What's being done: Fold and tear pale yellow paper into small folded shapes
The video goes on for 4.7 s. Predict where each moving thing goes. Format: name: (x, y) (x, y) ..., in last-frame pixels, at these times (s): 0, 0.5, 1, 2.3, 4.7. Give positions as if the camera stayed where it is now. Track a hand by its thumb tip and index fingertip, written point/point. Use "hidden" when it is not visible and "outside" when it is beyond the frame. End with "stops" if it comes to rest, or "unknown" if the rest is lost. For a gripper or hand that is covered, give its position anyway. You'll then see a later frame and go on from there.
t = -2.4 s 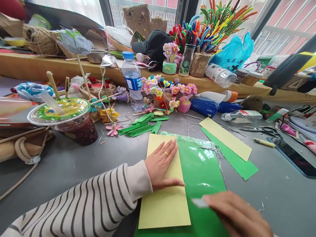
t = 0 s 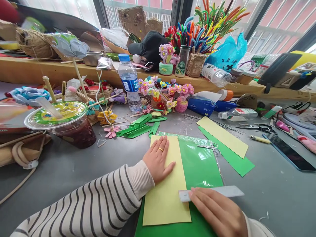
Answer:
pale yellow paper sheet: hidden (167, 181) (168, 178) (170, 183) (198, 188)
ruler with pink patterned side: (211, 193) hidden hidden (219, 152) (219, 152)

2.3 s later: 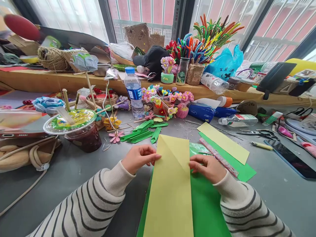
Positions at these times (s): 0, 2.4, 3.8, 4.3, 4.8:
pale yellow paper sheet: (171, 188) (197, 192) (178, 197) (176, 197) (180, 194)
right hand: (189, 161)/(187, 166) (197, 167)/(189, 166) (202, 160)/(203, 166) (186, 166)/(182, 168) (189, 162)/(191, 168)

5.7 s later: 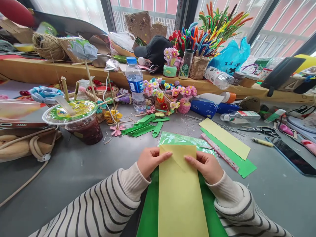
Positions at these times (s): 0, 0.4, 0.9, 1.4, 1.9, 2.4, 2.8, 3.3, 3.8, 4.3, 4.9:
pale yellow paper sheet: (181, 192) (181, 192) (181, 193) (184, 195) (192, 198) (194, 192) (186, 176) (168, 138) (182, 141) (184, 138) (189, 141)
left hand: (173, 154)/(172, 156) (172, 155)/(172, 157) (172, 156)/(172, 159) (173, 157)/(172, 152) (186, 149)/(186, 151) (184, 145)/(182, 147) (177, 135)/(174, 138) (156, 114)/(153, 117) (178, 134)/(181, 132) (174, 138)/(179, 138) (180, 144)/(182, 136)
right hand: (186, 157)/(183, 157) (187, 156)/(185, 158) (192, 152)/(191, 156) (191, 153)/(191, 158) (183, 156)/(184, 161) (189, 154)/(185, 159) (193, 154)/(190, 159) (218, 156)/(216, 159) (200, 140)/(192, 139) (193, 140)/(189, 138) (200, 139)/(194, 140)

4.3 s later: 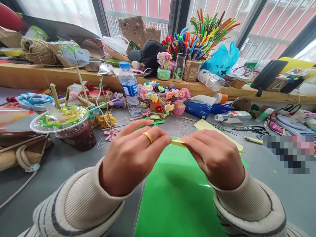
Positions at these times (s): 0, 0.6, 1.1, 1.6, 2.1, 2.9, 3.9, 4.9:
pale yellow paper sheet: (177, 142) (181, 144) (177, 134) (179, 141) (176, 138) (180, 126) (176, 152) (173, 155)
left hand: (166, 142)/(172, 142) (172, 148)/(174, 140) (151, 133)/(158, 131) (165, 144)/(170, 140) (150, 134)/(158, 132) (168, 134)/(170, 135) (166, 144)/(167, 147) (163, 136)/(162, 141)
right hand: (186, 143)/(182, 142) (192, 142)/(187, 143) (210, 138)/(200, 133) (191, 144)/(186, 134) (204, 137)/(197, 138) (197, 126)/(191, 124) (205, 123)/(203, 121) (193, 135)/(194, 131)

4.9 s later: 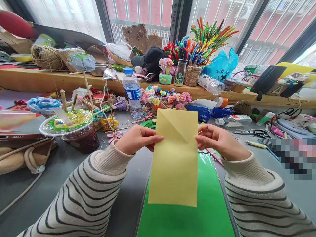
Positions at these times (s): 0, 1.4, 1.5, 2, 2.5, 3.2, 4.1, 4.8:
pale yellow paper sheet: (175, 158) (182, 146) (182, 150) (179, 141) (178, 133) (180, 133) (169, 122) (184, 131)
left hand: (165, 140)/(165, 144) (178, 152)/(182, 149) (176, 151)/(181, 148) (160, 141)/(163, 137) (148, 137)/(156, 132) (158, 138)/(171, 126) (145, 127)/(152, 124) (172, 140)/(164, 120)
right hand: (195, 138)/(195, 135) (190, 150)/(185, 148) (191, 150)/(186, 148) (203, 144)/(194, 140) (208, 152)/(199, 143) (198, 148)/(190, 141) (224, 125)/(220, 116) (196, 139)/(192, 141)

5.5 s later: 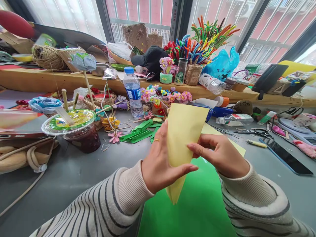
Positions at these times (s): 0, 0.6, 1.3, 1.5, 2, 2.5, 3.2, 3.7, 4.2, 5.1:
pale yellow paper sheet: (182, 145) (179, 169) (177, 165) (179, 159) (179, 193) (179, 198) stops
left hand: (196, 171)/(169, 121) (196, 165)/(177, 132) (188, 149)/(188, 138) (173, 140)/(180, 131) (163, 179)/(176, 160) (163, 161)/(164, 158) (163, 156)/(162, 156) (162, 156)/(160, 156) (160, 154)/(158, 155) (162, 157)/(160, 157)
right hand: (188, 145)/(192, 153) (189, 144)/(194, 154) (187, 138)/(193, 149) (200, 136)/(203, 144) (197, 160)/(193, 160) (200, 159)/(198, 164) (201, 158)/(200, 163) (201, 156)/(200, 159) (203, 155)/(201, 156) (201, 156)/(198, 159)

